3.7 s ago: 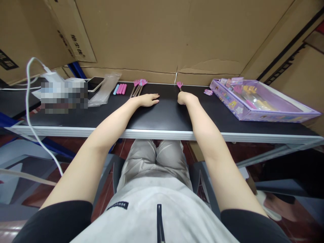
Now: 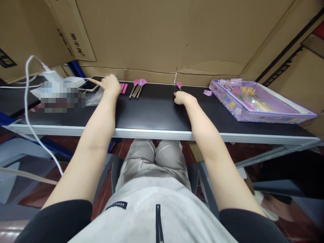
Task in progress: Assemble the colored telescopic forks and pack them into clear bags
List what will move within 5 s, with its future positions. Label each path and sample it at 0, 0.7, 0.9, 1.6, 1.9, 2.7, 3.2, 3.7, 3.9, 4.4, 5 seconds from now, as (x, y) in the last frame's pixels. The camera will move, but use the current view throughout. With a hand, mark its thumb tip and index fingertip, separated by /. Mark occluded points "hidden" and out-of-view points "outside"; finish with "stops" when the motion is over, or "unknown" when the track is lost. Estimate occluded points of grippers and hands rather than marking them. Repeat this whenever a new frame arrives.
long clear plastic bag: (103, 90) (148, 84) (153, 93) (160, 90) (162, 94) (157, 87) (154, 86) (149, 90) (147, 91) (142, 94) (140, 94)
left hand: (128, 75)/(114, 80) (151, 84)/(155, 73) (153, 76)/(159, 76) (157, 92)/(166, 72) (156, 98)/(166, 78) (151, 92)/(156, 78) (142, 89)/(148, 75) (138, 91)/(141, 80) (142, 93)/(145, 83) (158, 102)/(161, 90) (155, 99)/(158, 93)
right hand: (177, 101)/(174, 96) (146, 95)/(143, 83) (148, 90)/(146, 82) (161, 76)/(155, 82) (161, 90)/(155, 82) (164, 89)/(164, 85) (169, 89)/(170, 87) (168, 92)/(168, 90) (165, 93)/(166, 91) (163, 96)/(162, 94) (163, 96)/(161, 93)

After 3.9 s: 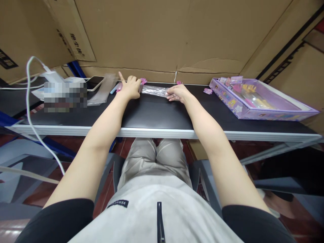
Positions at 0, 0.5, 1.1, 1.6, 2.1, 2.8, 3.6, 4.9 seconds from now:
long clear plastic bag: (147, 90) (142, 93) (141, 93) (140, 94) (140, 93) (140, 94) (137, 95) (137, 95)
left hand: (142, 93)/(145, 82) (159, 101)/(161, 89) (155, 98)/(158, 92) (155, 98)/(158, 93) (155, 97)/(157, 95) (154, 96)/(155, 96) (151, 96)/(150, 95) (153, 98)/(149, 95)
right hand: (166, 92)/(166, 90) (163, 94)/(162, 93) (164, 95)/(161, 92) (161, 95)/(163, 93) (160, 97)/(164, 94) (160, 97)/(165, 94) (181, 96)/(183, 95) (182, 95)/(182, 95)

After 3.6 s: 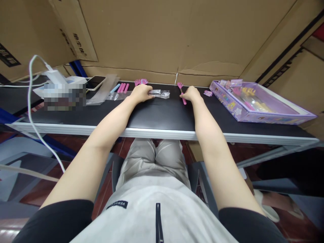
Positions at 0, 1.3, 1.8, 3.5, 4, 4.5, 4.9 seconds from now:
pink telescopic fork: (182, 93) (176, 93) (179, 95) hidden (169, 94) (161, 95) (159, 95)
left hand: (152, 97)/(150, 96) (154, 99)/(150, 96) (153, 99)/(151, 96) (156, 101)/(152, 96) (158, 102)/(154, 97) (157, 100)/(154, 97) (155, 98)/(151, 96)

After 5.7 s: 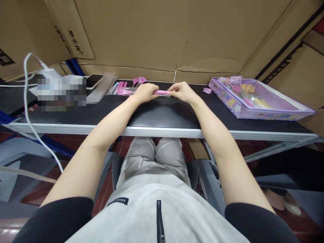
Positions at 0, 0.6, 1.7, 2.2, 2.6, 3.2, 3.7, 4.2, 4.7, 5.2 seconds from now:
pink telescopic fork: (145, 92) (146, 88) (171, 96) (175, 94) (174, 94) (167, 94) (160, 94) (154, 96) (150, 96) (148, 96)
long clear plastic bag: (141, 92) (144, 88) (172, 97) (175, 94) (175, 94) (168, 93) (161, 94) (156, 95) (152, 96) (150, 96)
left hand: (158, 96)/(156, 95) (158, 92)/(160, 94) (171, 104)/(180, 99) (169, 100)/(177, 95) (158, 90)/(164, 86) (161, 99)/(169, 92) (156, 98)/(165, 95) (151, 98)/(160, 95) (147, 99)/(158, 93) (144, 98)/(155, 94)
right hand: (161, 94)/(168, 94) (160, 94)/(168, 95) (175, 82)/(176, 86) (179, 86)/(182, 84) (178, 86)/(184, 84) (174, 90)/(175, 87) (179, 88)/(177, 86) (184, 90)/(182, 87) (211, 93)/(210, 90) (204, 93)/(204, 92)

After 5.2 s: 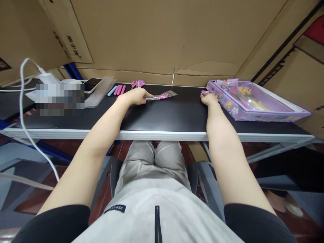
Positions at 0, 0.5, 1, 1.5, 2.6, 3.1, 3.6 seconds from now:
long clear plastic bag: (148, 99) (148, 100) (145, 100) (143, 100) stops
small pink label card: (205, 93) (205, 93) (205, 93) (205, 93) (209, 90) (209, 90) (192, 87)
left hand: (142, 101)/(153, 97) (142, 103)/(152, 99) (148, 101)/(151, 102) (148, 100)/(148, 102) (154, 101)/(156, 100) stops
right hand: (201, 96)/(202, 95) (205, 98)/(206, 95) (204, 96)/(209, 92) (206, 97)/(207, 91) (210, 91)/(210, 89) (210, 96)/(210, 92) (191, 92)/(190, 92)

